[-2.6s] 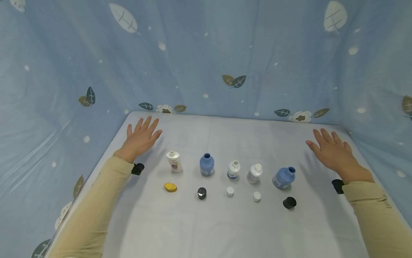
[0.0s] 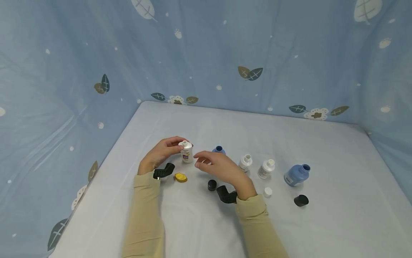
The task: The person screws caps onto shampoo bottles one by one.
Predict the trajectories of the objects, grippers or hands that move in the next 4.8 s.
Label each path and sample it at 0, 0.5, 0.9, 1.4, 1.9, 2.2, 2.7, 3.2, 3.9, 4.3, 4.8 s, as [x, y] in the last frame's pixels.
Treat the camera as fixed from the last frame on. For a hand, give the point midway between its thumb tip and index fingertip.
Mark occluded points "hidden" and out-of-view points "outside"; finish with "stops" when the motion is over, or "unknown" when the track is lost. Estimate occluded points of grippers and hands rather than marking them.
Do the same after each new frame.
yellow oval bottle cap: [181, 177] [181, 177] [179, 178] [181, 177] [185, 176] [187, 170] [189, 151] [191, 142] [187, 142] stops
right hand: [192, 163] [180, 174] [177, 180] [180, 180] [183, 180] [186, 172] [187, 154] [188, 143] [184, 143] [182, 145] [187, 143]

